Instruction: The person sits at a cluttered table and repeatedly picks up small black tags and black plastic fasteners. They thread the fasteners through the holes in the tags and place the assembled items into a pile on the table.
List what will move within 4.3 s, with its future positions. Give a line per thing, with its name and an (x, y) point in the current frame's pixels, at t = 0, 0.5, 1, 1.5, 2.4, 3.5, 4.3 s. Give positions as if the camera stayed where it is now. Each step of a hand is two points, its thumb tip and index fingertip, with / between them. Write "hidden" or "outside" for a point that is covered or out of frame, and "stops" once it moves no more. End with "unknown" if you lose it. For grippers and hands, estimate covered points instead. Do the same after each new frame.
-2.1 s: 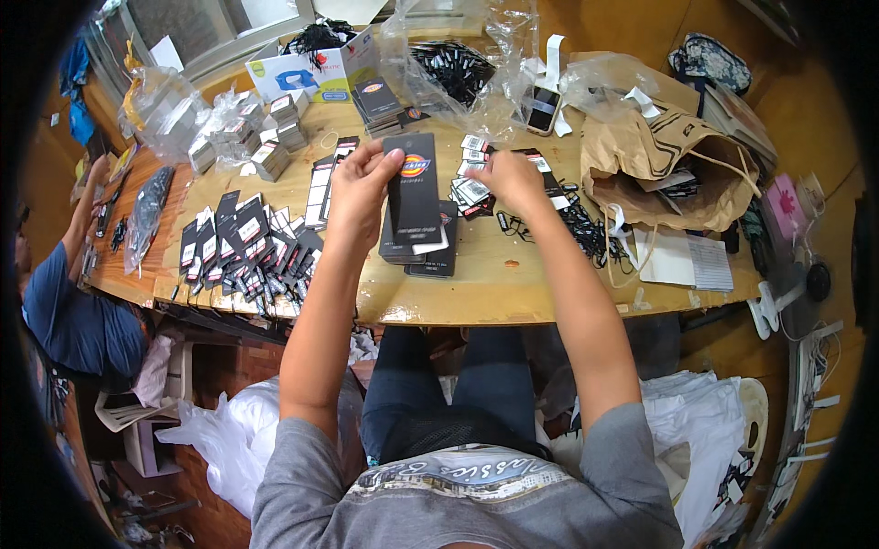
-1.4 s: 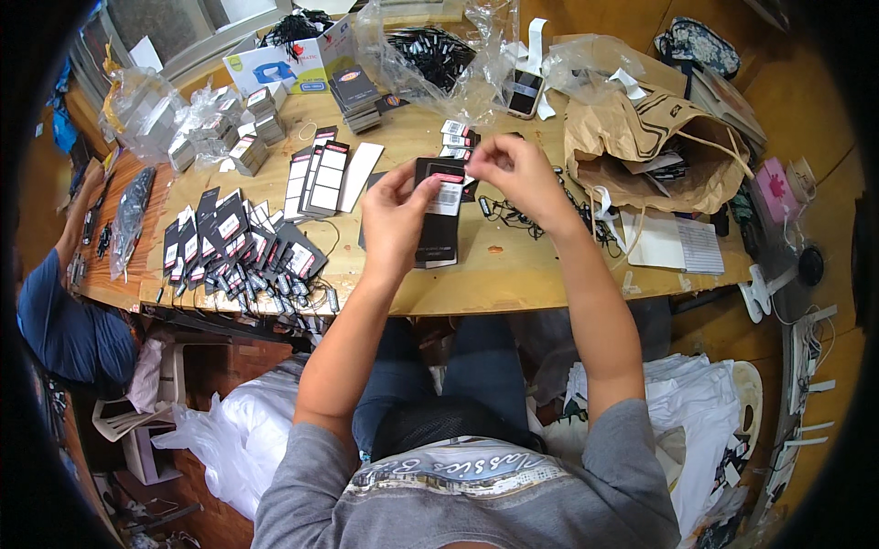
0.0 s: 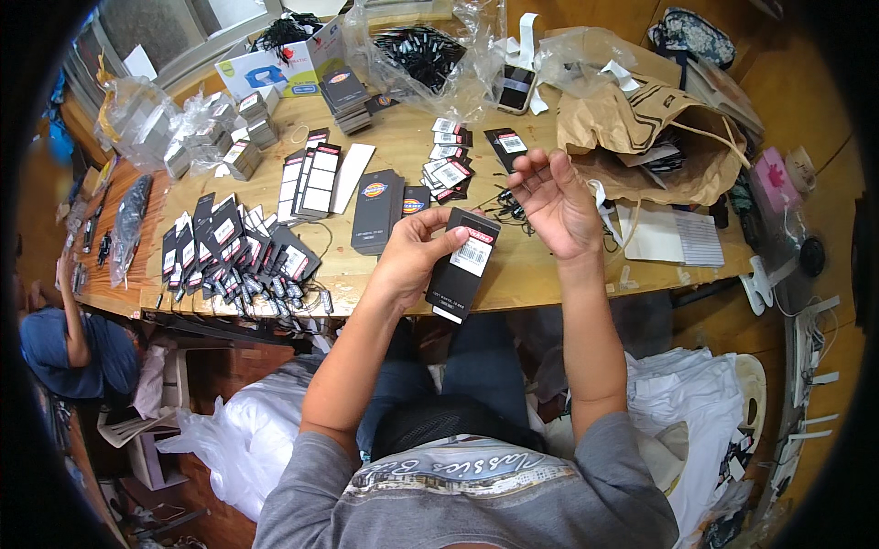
black Dickies tag with white backing card: (460, 268) (464, 254) (436, 238) (441, 240) (462, 240) (463, 251) (466, 242)
small barcode tag: (474, 248) (464, 218) (469, 228) (475, 226) (485, 230) (483, 229) (476, 239)
black string fastener: (511, 200) (505, 234) (500, 267) (493, 273) (497, 273) (489, 273) (487, 275)
left hand: (469, 230)/(473, 215) (461, 228)/(454, 203) (456, 235)/(442, 217) (457, 241)/(439, 228) (456, 245)/(461, 218) (446, 237)/(453, 216) (455, 247)/(462, 224)
right hand: (566, 161)/(558, 160) (475, 223)/(470, 213) (488, 223)/(495, 222) (492, 226)/(495, 225) (501, 217)/(506, 218) (490, 231)/(501, 227) (485, 250)/(494, 244)

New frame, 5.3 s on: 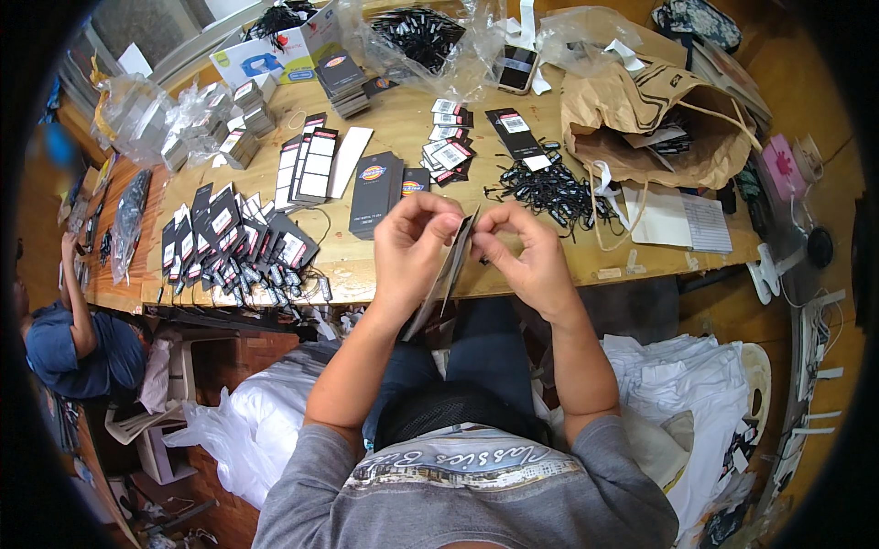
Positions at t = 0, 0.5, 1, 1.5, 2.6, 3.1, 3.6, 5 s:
black Dickies tag with white backing card: (445, 272) (464, 261) (448, 254) (435, 250) (462, 353) (473, 350) (228, 299) hidden
small barcode tag: (464, 254) (475, 276) hidden hidden (484, 333) (481, 325) hidden hidden
black string fastener: (479, 253) (519, 257) (518, 260) (504, 265) (483, 263) (472, 288) (295, 305) hidden
black Dickies tag with white backing card: (374, 192) (374, 192) (374, 192) (374, 192) (374, 192) (374, 192) (374, 192) (394, 162)
left hand: (454, 214)/(451, 215) (417, 226)/(422, 228) (473, 269)/(481, 246) (479, 275)/(478, 260) (434, 272)/(518, 289) (474, 321)/(490, 321) (222, 307)/(240, 289) (378, 116)/(382, 106)
right hand: (476, 243)/(481, 231) (516, 264)/(514, 247) (522, 271)/(518, 247) (515, 273)/(519, 256) (502, 259)/(498, 248) (479, 274)/(477, 268) (339, 310)/(329, 309) (404, 112)/(410, 105)

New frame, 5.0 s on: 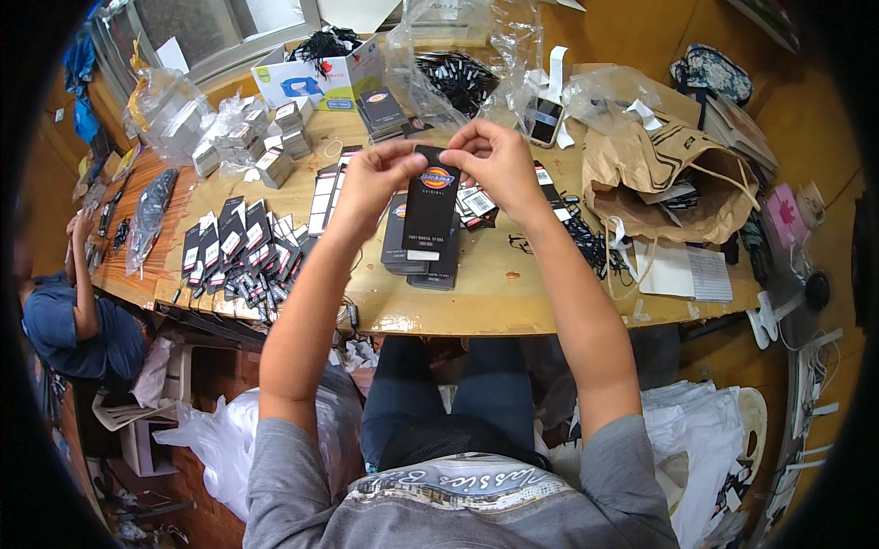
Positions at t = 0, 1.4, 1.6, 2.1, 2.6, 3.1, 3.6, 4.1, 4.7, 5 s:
black Dickies tag with white backing card: (430, 203) (457, 264) (453, 267) (453, 272) (453, 283) (463, 298) (506, 292) (482, 327) (467, 290) (453, 282)
small barcode tag: hidden (465, 240) (461, 241) (460, 247) (460, 258) (473, 275) (527, 276) (504, 312) (482, 262) (489, 265)
black string fastener: hidden hidden hidden (533, 225) (552, 220) (522, 189) (520, 184) (577, 193) (534, 264) (513, 296)
left hand: (421, 159)/(423, 149) (452, 226)/(443, 205) (448, 228)/(440, 207) (445, 235)/(439, 214) (447, 246)/(443, 227) (461, 262)/(463, 249) (516, 260)/(516, 249) (495, 295)/(493, 287) (475, 263)/(469, 243) (476, 271)/(469, 249)
right hand: (446, 158)/(451, 152) (532, 222)/(532, 220) (530, 222)/(528, 217) (532, 211)/(534, 206) (554, 211)/(553, 206) (515, 168)/(512, 162) (530, 162)/(521, 165) (656, 108)/(639, 106) (496, 258)/(499, 255) (503, 257)/(507, 258)

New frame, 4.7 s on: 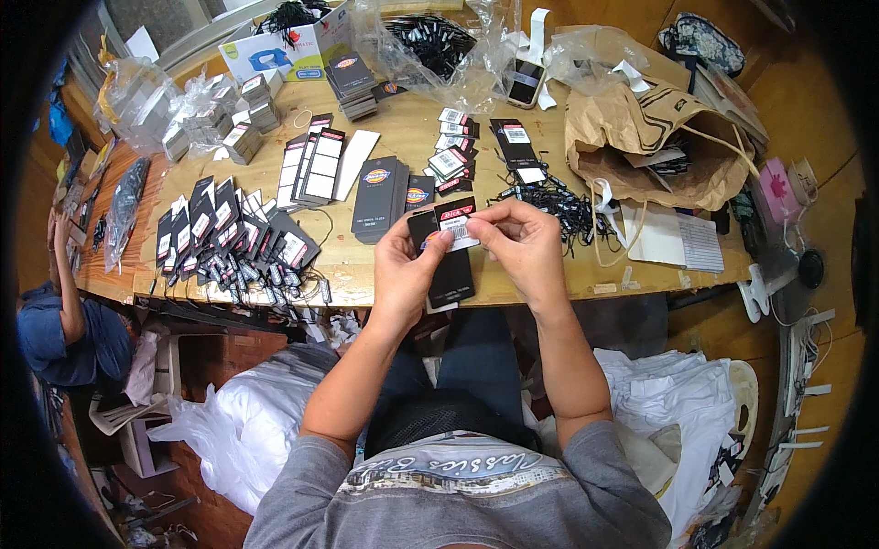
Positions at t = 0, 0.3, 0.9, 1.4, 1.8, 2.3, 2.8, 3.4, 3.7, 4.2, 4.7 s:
black Dickies tag with white backing card: (445, 258) (429, 251) (462, 247) (456, 245) (469, 240) (464, 243) (451, 274) (422, 282) (405, 311) (429, 335) (440, 306)
small barcode tag: (459, 228) (466, 231) (485, 226) (478, 241) (481, 236) (473, 244) (468, 256) (422, 247) (433, 258) (451, 276) (469, 295)
black string fastener: (515, 228) (493, 264) (492, 275) (489, 268) (484, 270) (474, 283) (473, 287) (461, 260) (487, 254) (464, 302) (488, 276)
left hand: (451, 230)/(444, 207) (452, 237)/(443, 214) (460, 265)/(471, 222) (452, 254)/(447, 227) (452, 260)/(464, 224) (450, 256)/(451, 235) (452, 247)/(459, 235) (401, 224)/(399, 223) (400, 252)/(399, 253) (438, 281)/(439, 284) (390, 238)/(399, 240)
right hand: (474, 223)/(477, 220) (481, 222)/(486, 223) (494, 221)/(496, 219) (488, 245)/(497, 236) (488, 242)/(498, 233) (481, 254)/(494, 248) (481, 253)/(490, 244) (476, 279)/(477, 272) (488, 270)/(483, 248) (475, 313)/(480, 298) (493, 291)/(488, 283)

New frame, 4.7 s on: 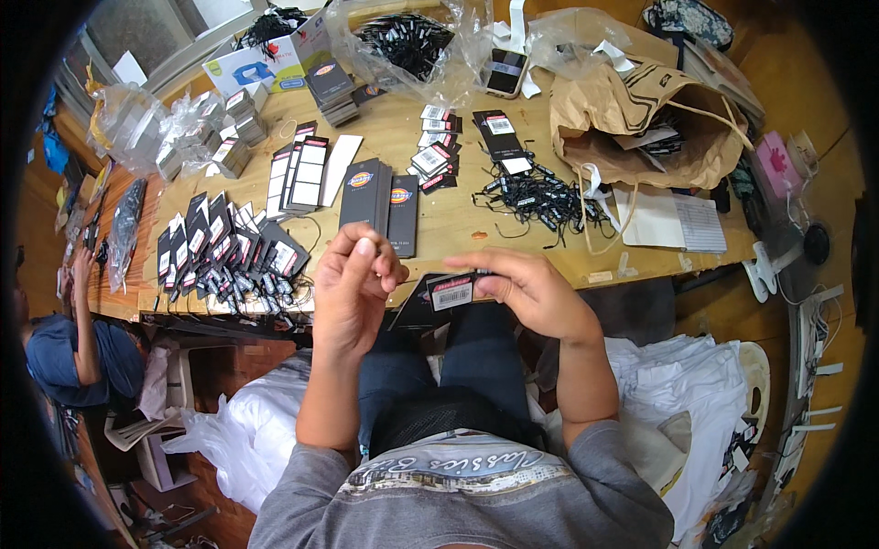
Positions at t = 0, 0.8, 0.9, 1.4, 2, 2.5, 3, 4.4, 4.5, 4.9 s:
black Dickies tag with white backing card: (423, 305) (453, 294) (455, 295) (465, 291) (491, 349) (481, 349) (194, 263) hidden hidden hidden
small barcode tag: (452, 292) (472, 287) (481, 288) (479, 289) (486, 310) (477, 314) hidden hidden hidden hidden
black string fastener: (470, 272) (496, 258) (500, 253) (489, 260) (474, 266) (470, 275) (221, 293) hidden hidden hidden
black Dickies tag with white backing card: (361, 194) (361, 194) (361, 194) (361, 194) (361, 194) (361, 194) (361, 194) (369, 178) (369, 182) (403, 203)
left hand: (368, 241)/(378, 242) (460, 257)/(448, 231) (463, 260)/(447, 232) (474, 267)/(454, 235) (470, 308)/(493, 310) (466, 317)/(486, 314) (186, 263)/(206, 246) (355, 140)/(365, 137) (355, 142)/(364, 139) (393, 159)/(400, 153)
right hand: (477, 287)/(472, 279) (508, 233)/(511, 244) (511, 227)/(514, 240) (500, 232)/(510, 250) (470, 252)/(486, 248) (462, 260)/(473, 250) (327, 329)/(315, 321) (433, 151)/(459, 147) (434, 154)/(459, 146) (426, 146)/(435, 140)

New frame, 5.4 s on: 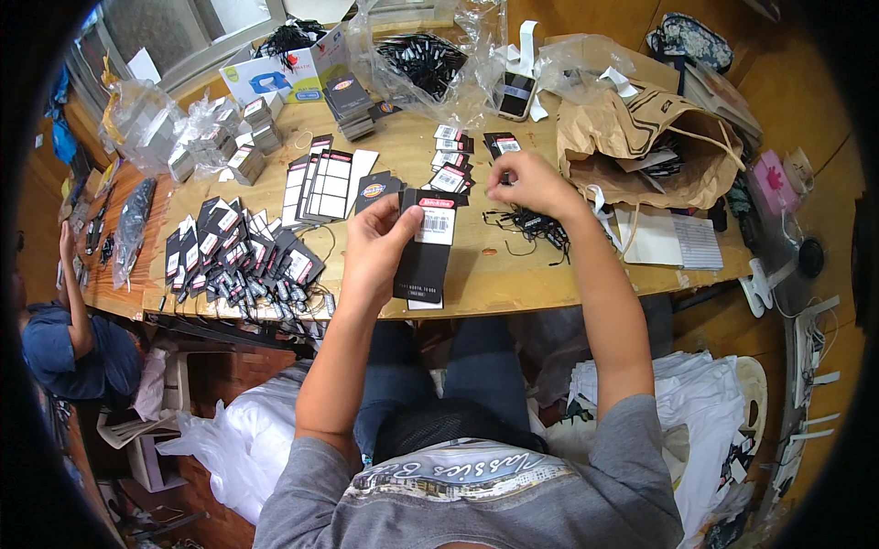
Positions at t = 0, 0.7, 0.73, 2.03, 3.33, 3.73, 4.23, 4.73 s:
black Dickies tag with white backing card: (424, 250) (480, 290) (480, 294) (433, 256) (454, 256) (458, 257) (467, 258) (458, 267)
small barcode tag: (435, 221) (498, 265) (497, 269) (463, 235) (474, 248) (476, 251) (473, 260) (470, 269)
black string fastener: hidden (483, 216) (485, 220) (482, 268) (488, 281) (487, 292) (493, 289) (480, 297)
left hand: (419, 210)/(425, 204) (485, 248)/(490, 247) (484, 252)/(489, 250) (449, 258)/(443, 228) (443, 271)/(449, 239) (448, 272)/(451, 242) (441, 275)/(472, 244) (449, 271)/(450, 251)
right hand: (495, 195)/(497, 187) (513, 123)/(501, 123) (521, 116)/(510, 114) (477, 238)/(481, 237) (480, 253)/(489, 252) (481, 255)/(489, 257) (490, 250)/(496, 250) (480, 267)/(488, 260)

